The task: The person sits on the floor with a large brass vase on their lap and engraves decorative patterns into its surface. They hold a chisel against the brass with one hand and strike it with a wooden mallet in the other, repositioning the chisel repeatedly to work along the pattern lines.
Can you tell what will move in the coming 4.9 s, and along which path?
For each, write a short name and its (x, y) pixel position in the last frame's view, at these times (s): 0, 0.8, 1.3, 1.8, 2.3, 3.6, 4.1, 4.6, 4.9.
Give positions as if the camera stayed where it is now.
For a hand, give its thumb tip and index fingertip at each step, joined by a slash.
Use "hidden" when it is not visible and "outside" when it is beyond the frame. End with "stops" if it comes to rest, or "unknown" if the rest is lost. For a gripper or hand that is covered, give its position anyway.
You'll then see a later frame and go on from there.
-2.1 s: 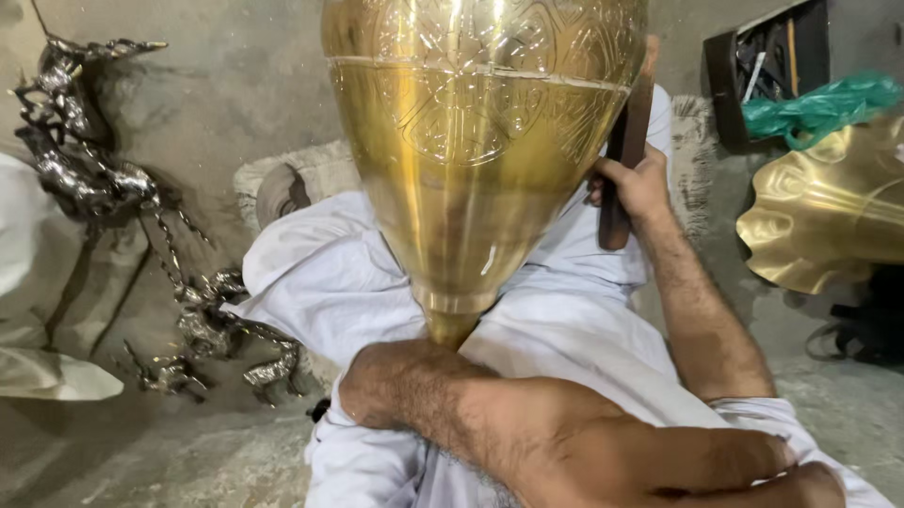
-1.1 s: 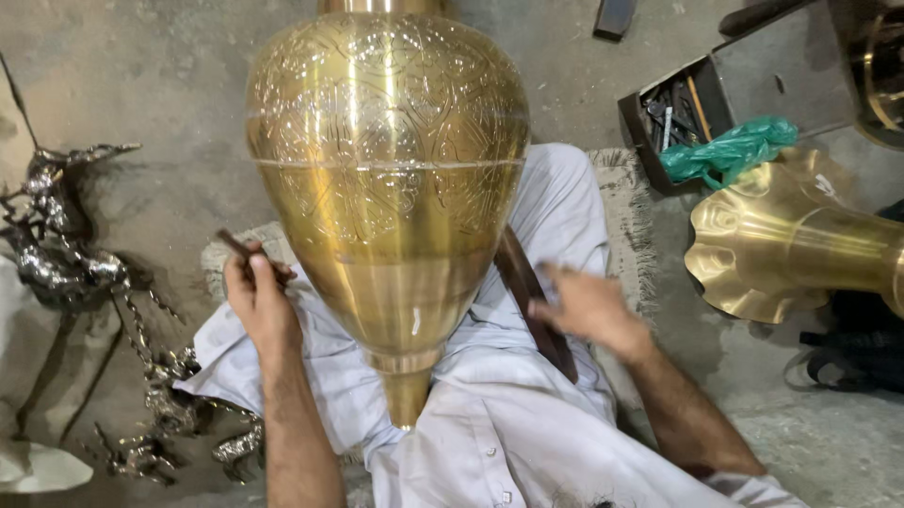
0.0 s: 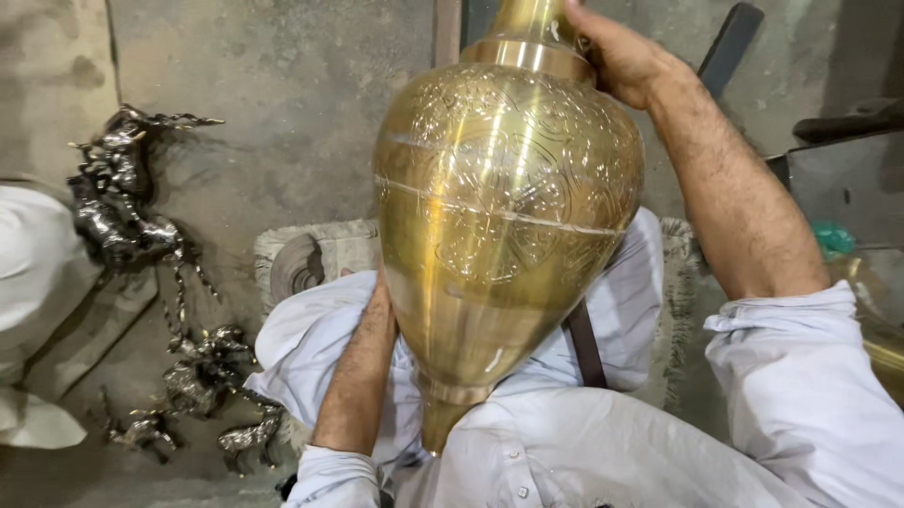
large engraved brass vase: (501, 212) (491, 209) (492, 210) (496, 221) (526, 232) (476, 229) stops
small dark metal chisel: hidden (368, 245) (362, 254) (361, 255) (342, 270) (468, 164) (481, 162) stops
flat wooden mallet bar: (585, 339) (585, 339) (585, 339) (585, 339) (585, 339) (732, 270) (638, 144) (656, 113) (588, 123)
left hand: (426, 192)/(453, 191) (362, 224)/(372, 223) (350, 233)/(364, 232) (357, 234)/(372, 233) (336, 254)/(347, 250) (490, 194)/(474, 159) (496, 191)/(469, 139) (487, 201)/(470, 151) (487, 197)/(474, 148)
right hand: outside/(521, 4) outside/(508, 20) outside/(507, 31) (695, 148)/(680, 149) (465, 399)/(445, 365) (712, 338)/(724, 302) (732, 217)/(719, 123) (663, 146)/(625, 98) (670, 146)/(623, 107)

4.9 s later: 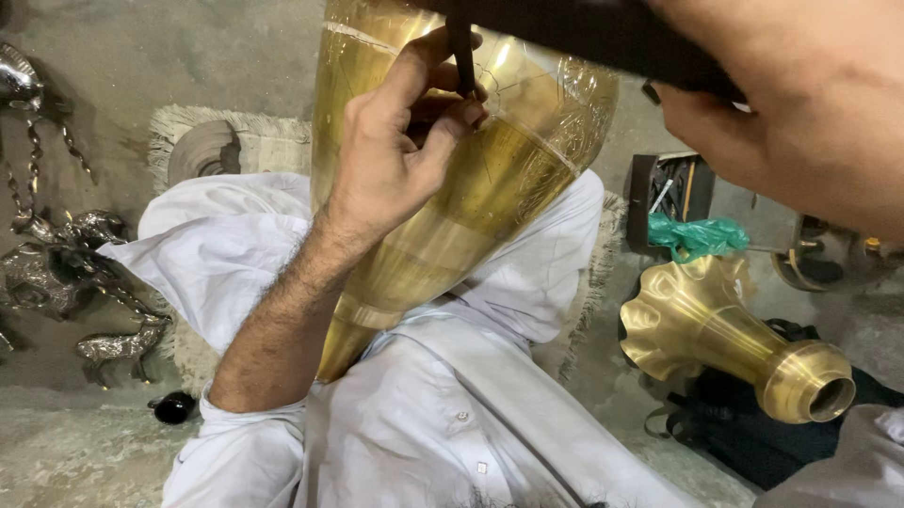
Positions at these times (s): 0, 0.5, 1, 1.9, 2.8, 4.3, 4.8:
small dark metal chisel: (465, 63) (459, 52) (463, 63) (460, 57) (460, 66) (460, 83) (462, 93)
flat wooden mallet bar: (593, 31) (592, 6) outside outside outside outside outside
left hand: (455, 105)/(455, 36) (456, 103)/(451, 32) (454, 101)/(453, 32) (447, 110)/(450, 35) (448, 113)/(450, 40) (450, 129)/(450, 63) (456, 139)/(452, 71)
right hand: (670, 76)/(638, 16) (633, 61)/outside (630, 74)/outside (626, 92)/outside (640, 101)/outside (619, 104)/outside (645, 120)/outside

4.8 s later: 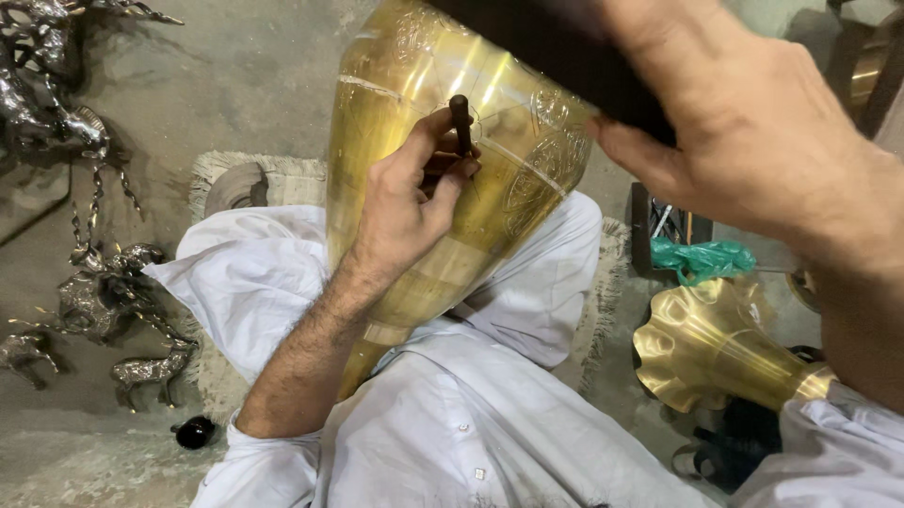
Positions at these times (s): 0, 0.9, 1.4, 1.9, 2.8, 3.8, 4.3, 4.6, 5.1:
small dark metal chisel: (463, 130) (465, 137) (465, 143) (474, 146) (509, 170) (533, 200) (536, 210) (539, 212) (535, 219)
flat wooden mallet bar: (558, 49) (590, 47) (565, 56) (543, 65) (578, 145) (593, 197) (590, 219) (629, 229) (676, 253)
left hand: (459, 168)/(454, 113) (463, 172)/(455, 122) (458, 178)/(456, 136) (471, 178)/(466, 126) (489, 197)/(517, 156) (497, 217)/(546, 191) (500, 218)/(553, 203) (503, 221)/(553, 208) (498, 214)/(546, 214)
right hand: (616, 145)/(581, 16) (622, 145)/(576, 34) (630, 125)/(613, 37) (640, 144)/(628, 64) (639, 199)/(660, 140) (592, 251)/(631, 222) (583, 267)/(632, 245) (581, 269)/(626, 251) (584, 277)/(637, 260)

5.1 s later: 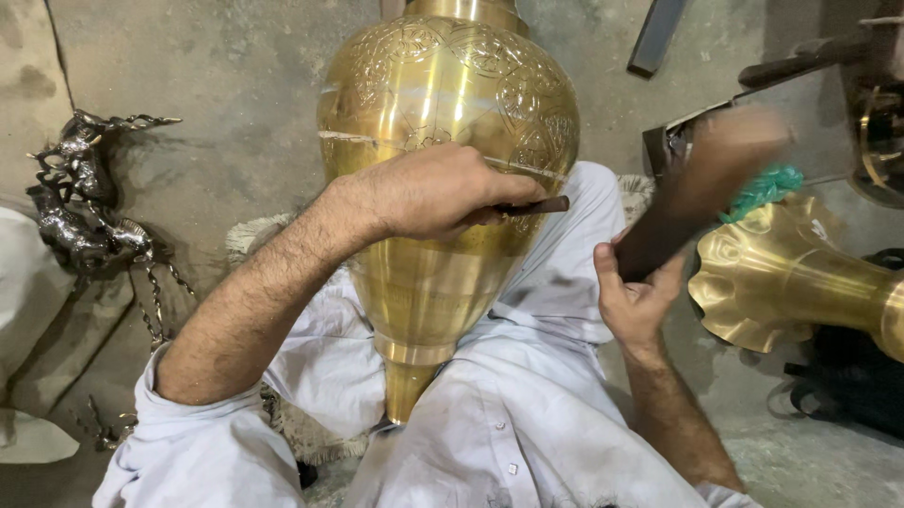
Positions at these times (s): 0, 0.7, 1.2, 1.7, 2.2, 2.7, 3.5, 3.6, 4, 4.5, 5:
small dark metal chisel: (531, 207) (535, 211) (541, 218) (549, 225) (550, 231) (549, 231) (549, 235) (550, 234) (452, 132) (472, 126) (476, 116)
flat wooden mallet bar: (695, 198) (709, 197) (740, 210) (737, 227) (633, 223) (666, 221) (742, 268) (740, 259) (684, 209) (624, 104) (696, 5)
left hand: (493, 213)/(541, 199) (499, 224)/(543, 201) (507, 225)/(548, 208) (517, 231)/(551, 218) (517, 236)/(558, 222) (512, 234)/(557, 223) (506, 244)/(554, 227) (509, 246)/(552, 227) (451, 174)/(452, 109) (465, 164)/(469, 104) (468, 160)/(473, 101)
right hand: (604, 248)/(655, 216) (607, 252)/(671, 215) (606, 261)/(673, 226) (618, 273)/(658, 247) (594, 271)/(626, 258) (605, 269)/(628, 270) (620, 279)/(656, 266) (633, 283)/(670, 266) (618, 267)/(649, 233) (662, 154)/(689, 109) (660, 117)/(695, 64)

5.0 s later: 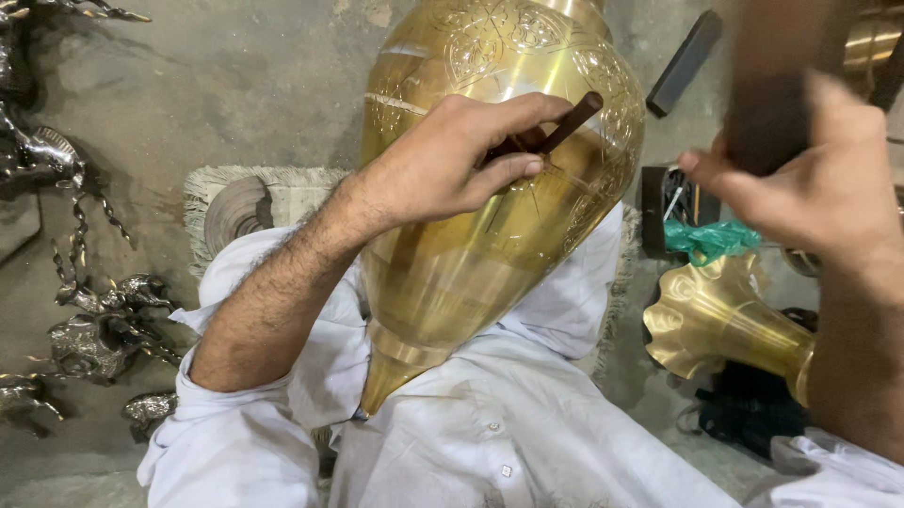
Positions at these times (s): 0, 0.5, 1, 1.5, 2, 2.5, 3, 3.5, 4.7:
small dark metal chisel: (565, 127) (562, 111) (555, 116) (554, 118) (549, 128) (545, 137) (541, 138) (542, 147) (534, 159)
flat wooden mallet bar: (780, 78) (683, 79) (663, 72) (676, 69) (696, 66) (709, 64) (833, 31) (808, 85) (800, 77)
left hand: (539, 169)/(568, 111) (536, 159)/(562, 103) (531, 159)/(558, 100) (531, 161)/(561, 104) (530, 166)/(559, 107) (525, 175)/(552, 119) (523, 175)/(550, 120) (524, 181)/(552, 125) (517, 192)/(543, 136)
right hand: (708, 170)/(760, 132) (684, 132)/(732, 110) (685, 119)/(720, 87) (697, 118)/(731, 98) (693, 121)/(723, 88) (700, 113)/(734, 87) (714, 116)/(742, 84) (708, 123)/(744, 97) (670, 124)/(705, 114)

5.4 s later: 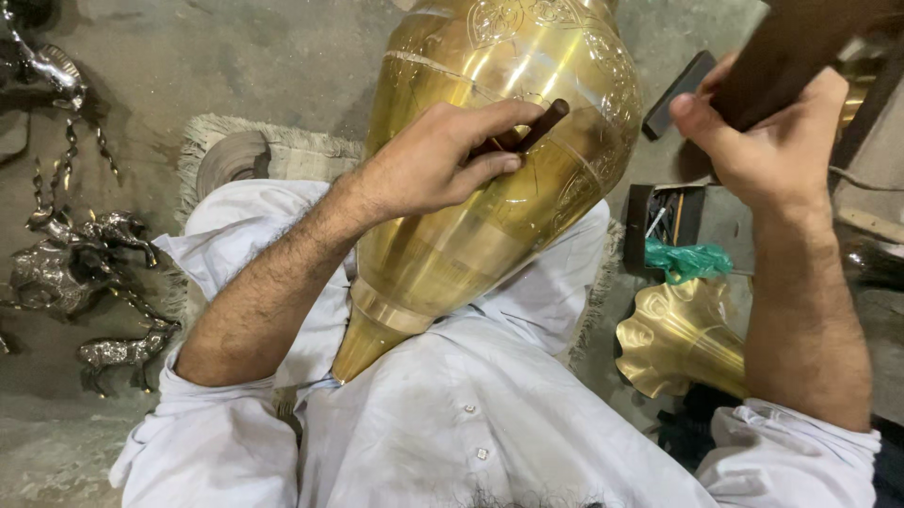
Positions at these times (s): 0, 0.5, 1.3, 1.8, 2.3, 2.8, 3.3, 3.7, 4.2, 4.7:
small dark metal chisel: (540, 128) (523, 133) (486, 147) (473, 165) (457, 189) (458, 219) (457, 241) (479, 200) (513, 136) (542, 120)
flat wooden mallet bar: (784, 63) (771, 73) (732, 56) (696, 45) (519, 76) (485, 135) (478, 162) (395, 207) (728, 41) (753, 31)
left hand: (519, 162)/(546, 112) (507, 170)/(523, 115) (489, 184)/(476, 134) (482, 194)/(469, 155) (474, 207)/(460, 173) (484, 222)/(464, 197) (483, 224)/(477, 215) (480, 236)/(475, 220) (513, 176)/(505, 121) (534, 162)/(539, 110)
right hand: (670, 108)/(695, 104) (672, 115)/(708, 95) (654, 106)/(664, 69) (645, 102)/(643, 71) (647, 102)/(610, 70) (596, 98)/(557, 64) (609, 108)/(566, 74) (601, 124)/(567, 82) (684, 117)/(687, 73) (691, 94)/(704, 61)

